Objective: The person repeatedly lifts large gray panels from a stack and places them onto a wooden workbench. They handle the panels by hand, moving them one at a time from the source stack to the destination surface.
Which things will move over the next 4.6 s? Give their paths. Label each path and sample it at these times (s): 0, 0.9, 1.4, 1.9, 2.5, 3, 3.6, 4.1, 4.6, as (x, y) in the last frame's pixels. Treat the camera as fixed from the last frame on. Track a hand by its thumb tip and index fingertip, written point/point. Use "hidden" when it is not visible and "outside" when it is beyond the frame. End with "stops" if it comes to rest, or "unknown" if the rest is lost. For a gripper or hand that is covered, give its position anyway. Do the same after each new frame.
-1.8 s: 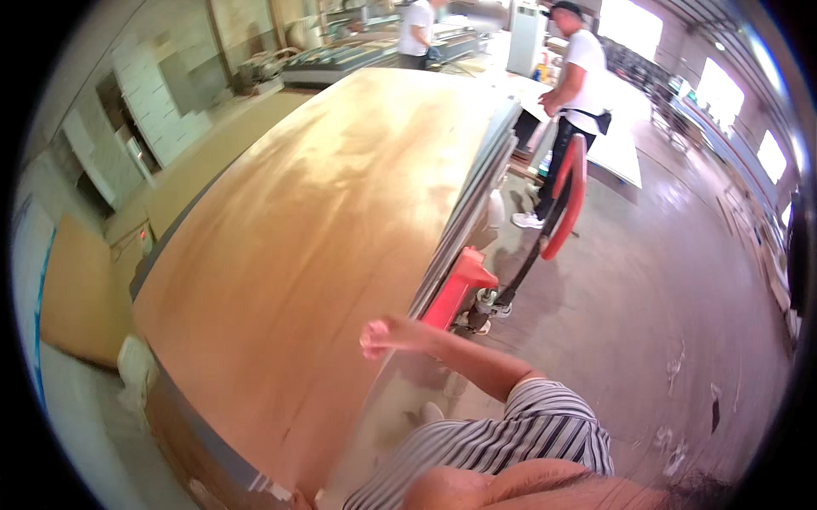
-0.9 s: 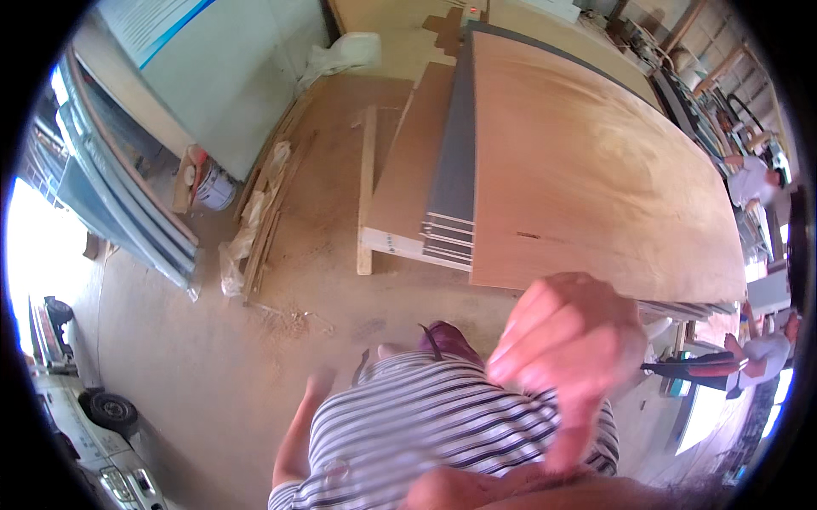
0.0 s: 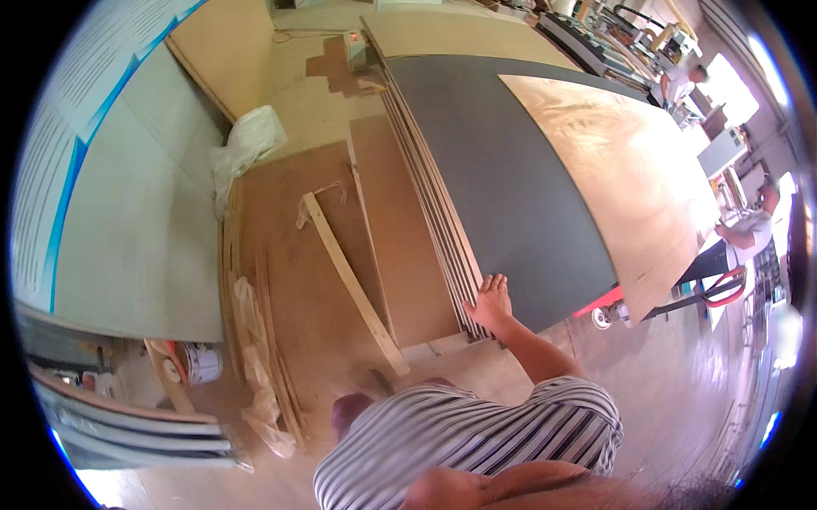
large gray panel: (511, 178) (511, 178) (511, 178) (574, 230) (572, 228) (578, 205) (566, 183) (564, 147) (564, 147)
left hand: (360, 401)/(361, 400) (296, 297)/(299, 295) (395, 415)/(389, 414) (500, 389)/(500, 378) (537, 314)/(527, 300) (517, 294)/(510, 280) (486, 263)/(478, 248) (405, 460)/(397, 445) (302, 436)/(298, 430)
right hand: (468, 303)/(492, 277) (550, 316)/(565, 316) (558, 301)/(568, 291) (556, 300)/(564, 287) (591, 285)/(593, 273) (577, 271)/(579, 257) (556, 243)/(559, 229) (573, 253)/(573, 236) (503, 193)/(524, 197)

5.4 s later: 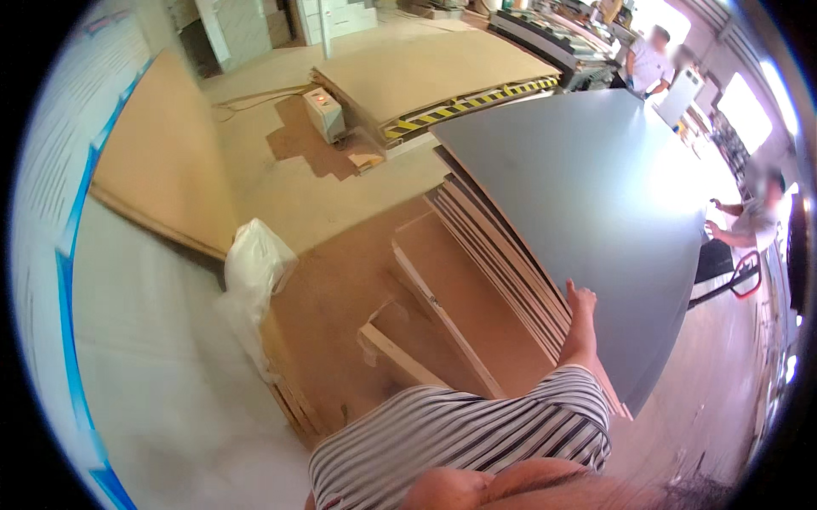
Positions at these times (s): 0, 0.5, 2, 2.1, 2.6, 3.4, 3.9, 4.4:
large gray panel: (606, 191) (606, 191) (513, 91) (491, 75) (482, 81) (460, 76) (445, 82) (429, 95)
left hand: (324, 440)/(324, 437) (258, 315)/(259, 319) (360, 97)/(359, 106) (368, 98)/(368, 108) (359, 98)/(358, 107) (354, 83)/(356, 96) (346, 107)/(347, 117) (327, 107)/(327, 118)
right hand: (564, 280)/(578, 292) (474, 185)/(499, 193) (389, 128)/(383, 139) (379, 107)/(372, 112) (411, 181)/(409, 189) (397, 143)/(396, 146) (432, 157)/(433, 173) (401, 181)/(399, 188)

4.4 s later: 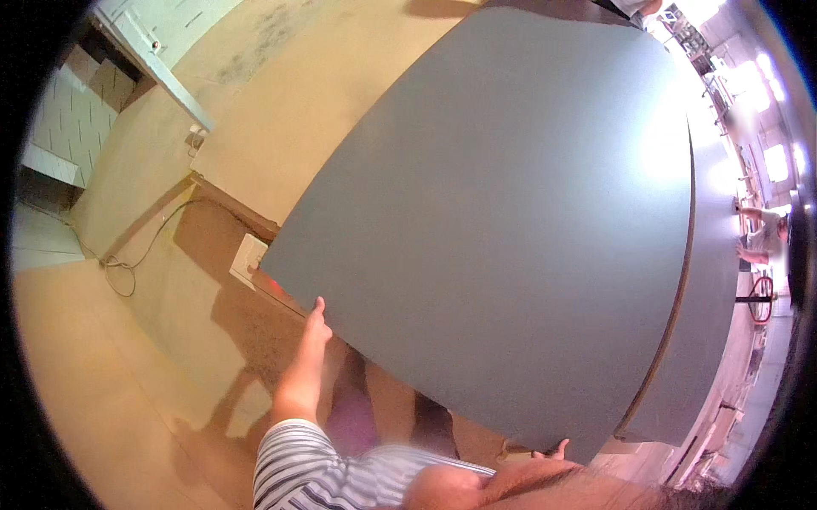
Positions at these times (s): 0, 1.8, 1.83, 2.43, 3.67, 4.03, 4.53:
large gray panel: (523, 204) (442, 190) (439, 190) (495, 209) (492, 175) (515, 146) (515, 146)
large gray panel: (709, 293) (709, 293) (709, 293) (709, 293) (709, 293) (709, 293) (706, 340)
left hand: (320, 295)/(327, 303) (393, 324)/(398, 330) (397, 326)/(403, 333) (350, 298)/(362, 300) (356, 282)/(363, 294) (359, 335)/(353, 336) (485, 395)/(481, 389)
right hand: (566, 439)/(555, 431) (514, 326)/(512, 325) (513, 326)/(510, 325) (474, 317)/(475, 314) (454, 298)/(463, 298) (567, 441)/(558, 431) (611, 437)/(598, 436)

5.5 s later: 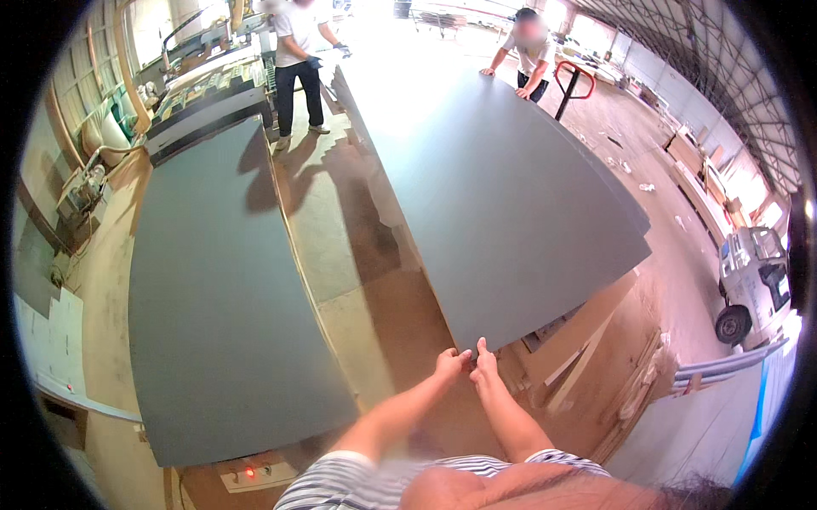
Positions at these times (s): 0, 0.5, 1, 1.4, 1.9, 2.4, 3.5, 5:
large gray panel: (492, 172) (469, 188) (408, 243) (327, 291) (291, 317) (265, 354) (293, 346) (257, 335)
left hand: (471, 350)/(469, 355) (428, 398)/(424, 402) (350, 473)/(350, 470) (324, 482)/(337, 477) (294, 465)/(299, 464) (280, 482)/(283, 483) (342, 460)/(351, 460) (283, 452)/(296, 458)
right hand: (483, 337)/(476, 342) (459, 385)/(442, 392) (578, 349)/(567, 355) (526, 368)/(513, 373) (458, 404)/(449, 411) (408, 423)/(403, 429) (446, 337)/(459, 328) (360, 392)/(367, 382)

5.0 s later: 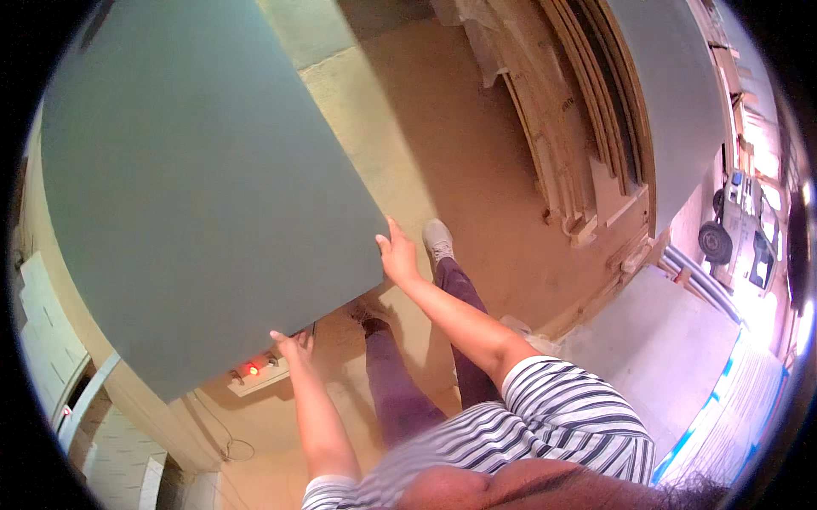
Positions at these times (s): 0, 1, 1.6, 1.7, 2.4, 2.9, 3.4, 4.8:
large gray panel: (192, 172) (189, 142) (141, 130) stops
large gray panel: (677, 96) (677, 96) (692, 25) (699, 21) (712, 27) outside (438, 23) (236, 226)
left hand: (271, 331)/(289, 328) (282, 331)/(293, 336) (370, 338)/(369, 336) (388, 333)/(387, 329) (498, 335)/(491, 331) (424, 351)/(419, 337) (341, 346)/(349, 336) (241, 394)/(240, 403)
right hand: (380, 235)/(390, 214) (392, 252)/(395, 233) (635, 188)/(621, 182) (642, 190)/(628, 187) (524, 318)/(503, 314) (678, 209)/(656, 204) (619, 213)/(605, 214) (401, 294)/(395, 292)

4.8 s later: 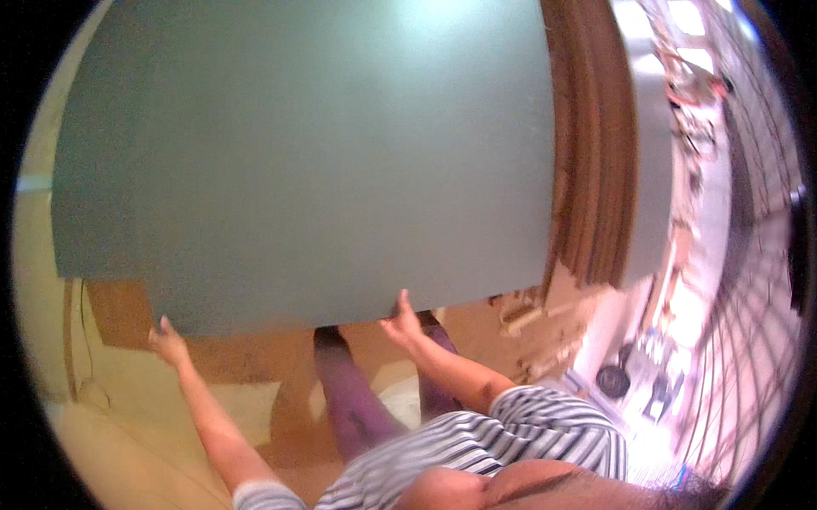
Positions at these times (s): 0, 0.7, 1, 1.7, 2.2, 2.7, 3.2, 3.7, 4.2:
large gray panel: (357, 140) (406, 154) (378, 136) (296, 111) (295, 110) (334, 88) (311, 85) outside outside
large gray panel: (654, 178) (654, 178) (654, 178) (654, 178) (654, 178) (654, 178) (654, 178) (654, 178) (621, 219)
left hand: (162, 319)/(151, 330) (327, 313)/(322, 322) (318, 310)/(318, 313) (246, 276)/(241, 291) (202, 272)/(207, 289) (210, 248)/(217, 263) (195, 249)/(201, 263) (300, 339)/(288, 323) (398, 346)/(387, 341)
right hand: (406, 292)/(389, 293) (530, 240)/(537, 249) (533, 240)/(543, 240) (456, 233)/(475, 223) (432, 230)/(449, 217) (437, 241)/(446, 226) (422, 238)/(435, 224) (544, 307)/(529, 301) (614, 302)/(594, 304)

